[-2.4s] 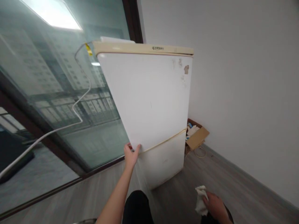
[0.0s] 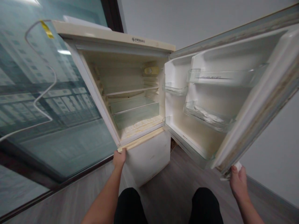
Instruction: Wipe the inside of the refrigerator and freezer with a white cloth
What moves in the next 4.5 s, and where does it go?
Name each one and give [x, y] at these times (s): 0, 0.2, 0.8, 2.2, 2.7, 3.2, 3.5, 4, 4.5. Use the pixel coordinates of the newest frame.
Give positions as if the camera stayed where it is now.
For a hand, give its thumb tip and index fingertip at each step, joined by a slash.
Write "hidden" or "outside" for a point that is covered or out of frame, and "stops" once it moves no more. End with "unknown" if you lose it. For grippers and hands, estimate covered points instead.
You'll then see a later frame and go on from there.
white cloth: [237, 167] [237, 168] [237, 168] [197, 205] [216, 186] [221, 182] [225, 179] [212, 177] [167, 213]
small freezer door with ribbed lining: [149, 157] [148, 156] [148, 156] [178, 166] [180, 163] [181, 162] stops
right hand: [232, 165]/[233, 166] [232, 165]/[233, 166] [232, 166]/[233, 168] [201, 193]/[203, 199] [211, 187]/[214, 187] unknown

